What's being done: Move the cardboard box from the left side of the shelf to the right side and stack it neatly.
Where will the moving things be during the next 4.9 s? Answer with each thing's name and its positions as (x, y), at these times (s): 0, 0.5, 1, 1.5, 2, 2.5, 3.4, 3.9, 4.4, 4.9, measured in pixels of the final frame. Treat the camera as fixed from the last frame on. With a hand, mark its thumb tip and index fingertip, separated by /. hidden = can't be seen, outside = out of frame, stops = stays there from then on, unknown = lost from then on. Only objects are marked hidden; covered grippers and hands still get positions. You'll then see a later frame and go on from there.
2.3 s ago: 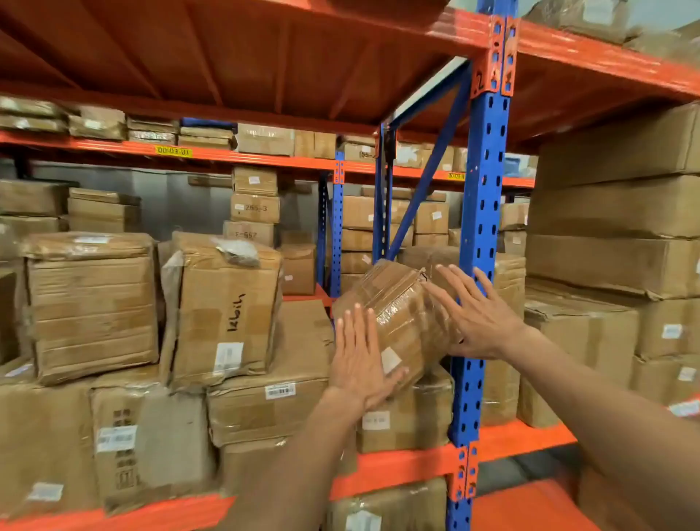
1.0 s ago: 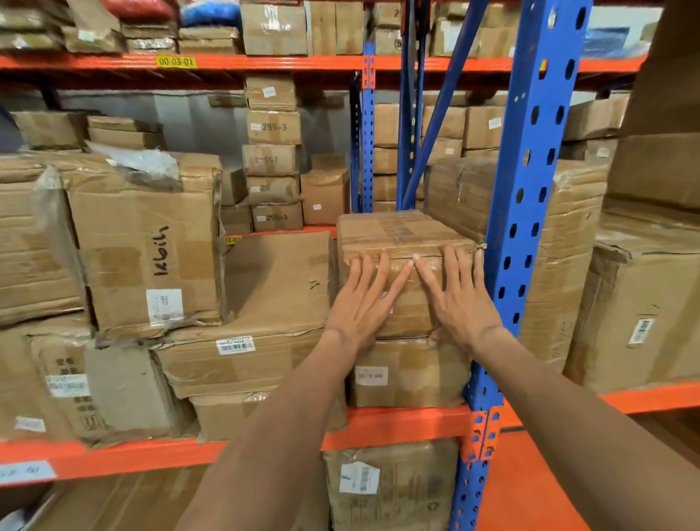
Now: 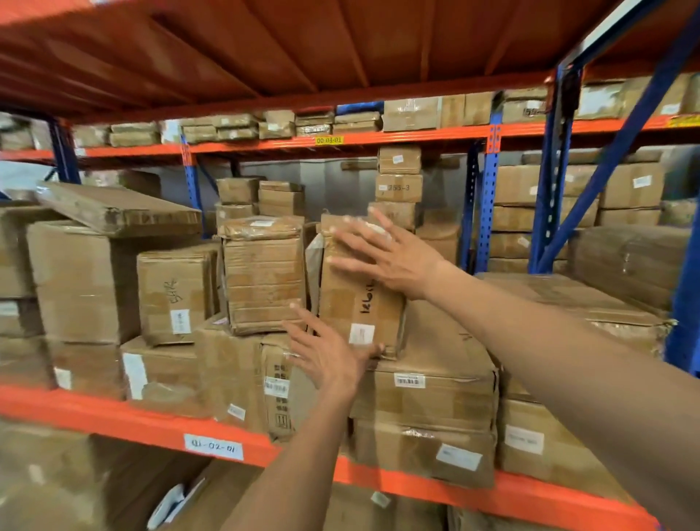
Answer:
cardboard box marked 'lebih': (361, 290) (359, 286) (424, 250) (444, 267) (428, 254) (572, 274) (556, 277) (558, 269) stops
left hand: (384, 339)/(287, 310) (409, 344)/(318, 305) (422, 310)/(401, 217) (413, 314)/(433, 218) (407, 301)/(425, 199) (552, 325)/(588, 218) (560, 325)/(584, 225) (441, 298)/(417, 210) (287, 318)/(195, 309) (312, 310)/(225, 300)
right hand: (392, 275)/(332, 253) (374, 267)/(316, 276) (465, 281)/(433, 224) (480, 323)/(452, 211) (477, 311)/(448, 203) (645, 339)/(619, 215) (634, 341)/(614, 229) (528, 280)/(526, 201) (308, 260)/(249, 237) (267, 260)/(210, 263)

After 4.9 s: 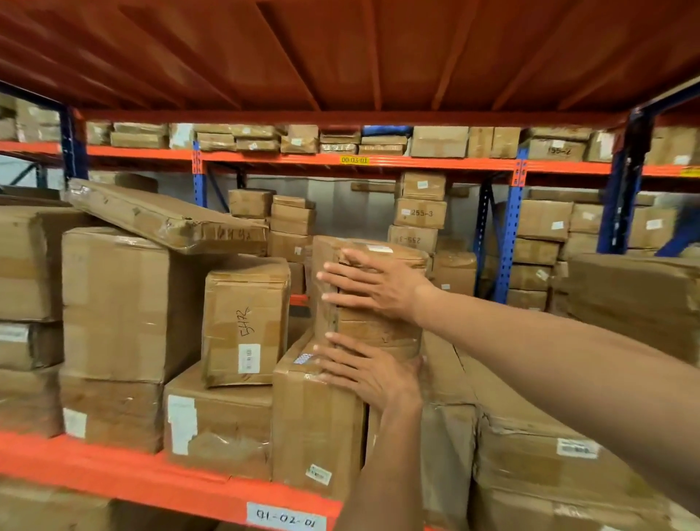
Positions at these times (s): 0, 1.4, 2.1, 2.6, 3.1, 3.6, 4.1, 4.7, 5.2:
creased cardboard box with brown tape strips: (370, 307) (526, 298) (544, 347) (530, 347) (526, 328) stops
cardboard box marked '5472': (246, 323) (246, 323) (246, 323) (246, 323) (246, 323) (246, 323) (246, 322) (266, 315) (328, 305)
left hand: (433, 355)/(329, 339) (536, 349)/(555, 248) (562, 431)/(586, 321) (579, 432)/(593, 330) (423, 376)/(386, 308) (239, 343)/(175, 298) (250, 347)/(213, 329) (259, 325)/(233, 321) (310, 297)/(286, 268)
right hand: (383, 293)/(324, 294) (586, 360)/(608, 252) (625, 444)/(645, 332) (639, 442)/(646, 344) (554, 371)/(557, 309) (303, 327)/(301, 268) (250, 327)/(263, 267) (271, 306)/(304, 273) (338, 304)/(364, 304)

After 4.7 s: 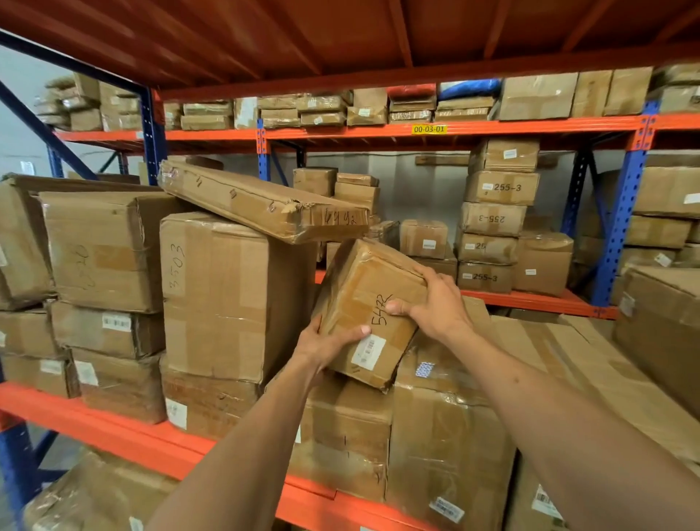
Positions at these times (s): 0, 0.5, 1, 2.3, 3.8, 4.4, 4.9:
cardboard box marked '5472': (370, 312) (445, 303) (547, 341) (610, 353) (590, 342) stops
long flat cardboard box: (266, 203) (266, 203) (266, 203) (266, 203) (294, 209) (458, 210) outside
left hand: (373, 328)/(331, 317) (439, 297)/(398, 259) (565, 350)/(504, 253) (624, 355)/(612, 296) (279, 208)/(265, 197) (430, 192)/(409, 183) outside
right hand: (384, 305)/(416, 264) (470, 306)/(497, 305) (647, 348)/outside outside (317, 204)/(367, 187) (497, 197)/(529, 187) outside

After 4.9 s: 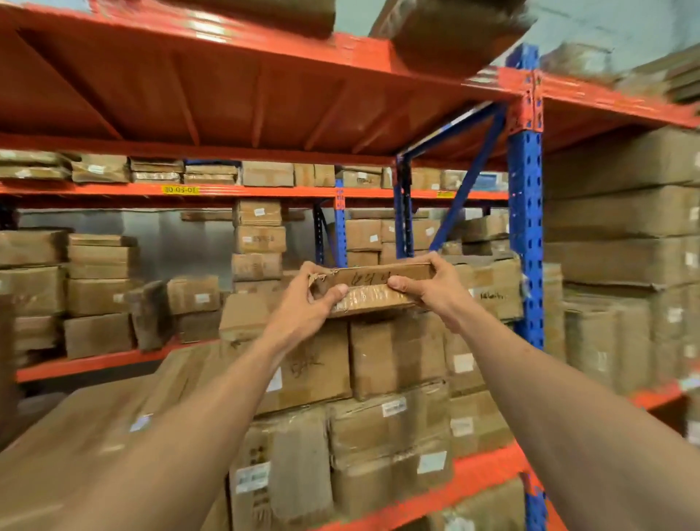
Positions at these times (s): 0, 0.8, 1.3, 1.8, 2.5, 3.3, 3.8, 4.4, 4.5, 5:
long flat cardboard box: (370, 287) (381, 289) (384, 287) (314, 284) stops
large cardboard box marked '3503': outside outside outside outside outside (17, 411) (1, 421) outside outside outside
left hand: (345, 287)/(331, 278) (377, 309)/(362, 277) (362, 315)/(344, 276) outside outside (21, 405)/(80, 365) outside outside outside outside
right hand: (384, 281)/(405, 269) (417, 290)/(424, 275) (409, 292)/(423, 265) (133, 318)/(166, 288) outside (41, 452)/(56, 447) (3, 362)/(68, 337) (0, 397)/(72, 355) (8, 396)/(77, 356) outside/(2, 342)

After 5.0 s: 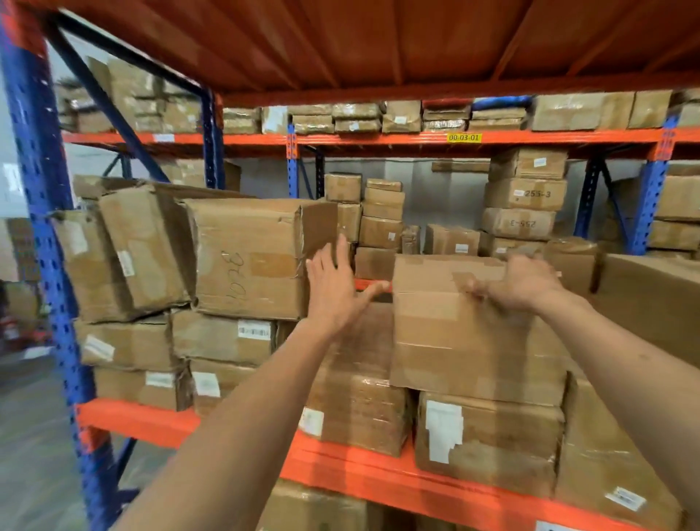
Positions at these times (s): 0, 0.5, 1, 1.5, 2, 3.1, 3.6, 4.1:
cardboard box marked '1028': (257, 257) (245, 258) (261, 259) (298, 257) (338, 310) (336, 294) stops
worn cardboard box with pale patch and barcode: (151, 247) (151, 247) (151, 247) (151, 247) (151, 247) (153, 242) (160, 250) (194, 251)
left hand: (387, 280)/(338, 236) (229, 300)/(188, 251) (253, 286)/(216, 260) (274, 274)/(259, 228) (315, 315)/(324, 269) (172, 267)/(103, 263) (201, 284)/(134, 269) (180, 306)/(164, 231)
right hand: (466, 283)/(504, 264) (241, 245)/(269, 183) (260, 251)/(302, 214) (306, 262)/(350, 254) (341, 333)/(378, 360) (171, 256)/(165, 204) (174, 238)/(104, 218) (188, 282)/(190, 207)

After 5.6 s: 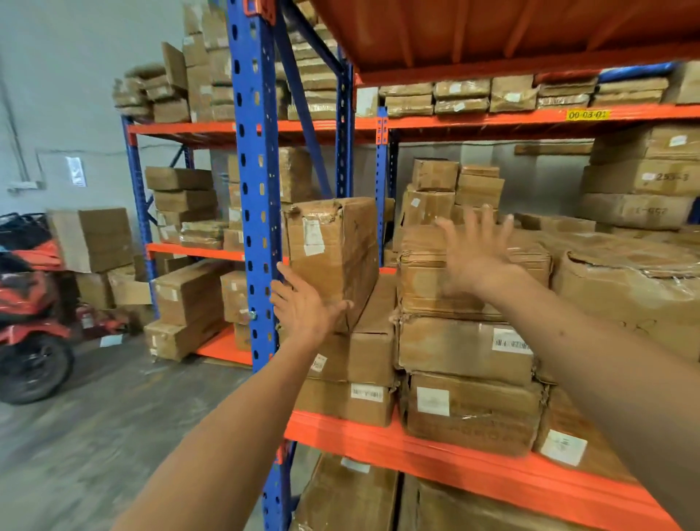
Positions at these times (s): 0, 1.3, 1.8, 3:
battered cardboard box with torn white label: (328, 263) (340, 262) (343, 272) (347, 290)
left hand: (351, 301)/(274, 266) (329, 323)/(318, 257) (322, 325)/(321, 257) (334, 314)/(338, 270)
right hand: (438, 289)/(441, 215) (357, 293)/(358, 235) (353, 305)/(366, 243) (352, 338)/(381, 280)

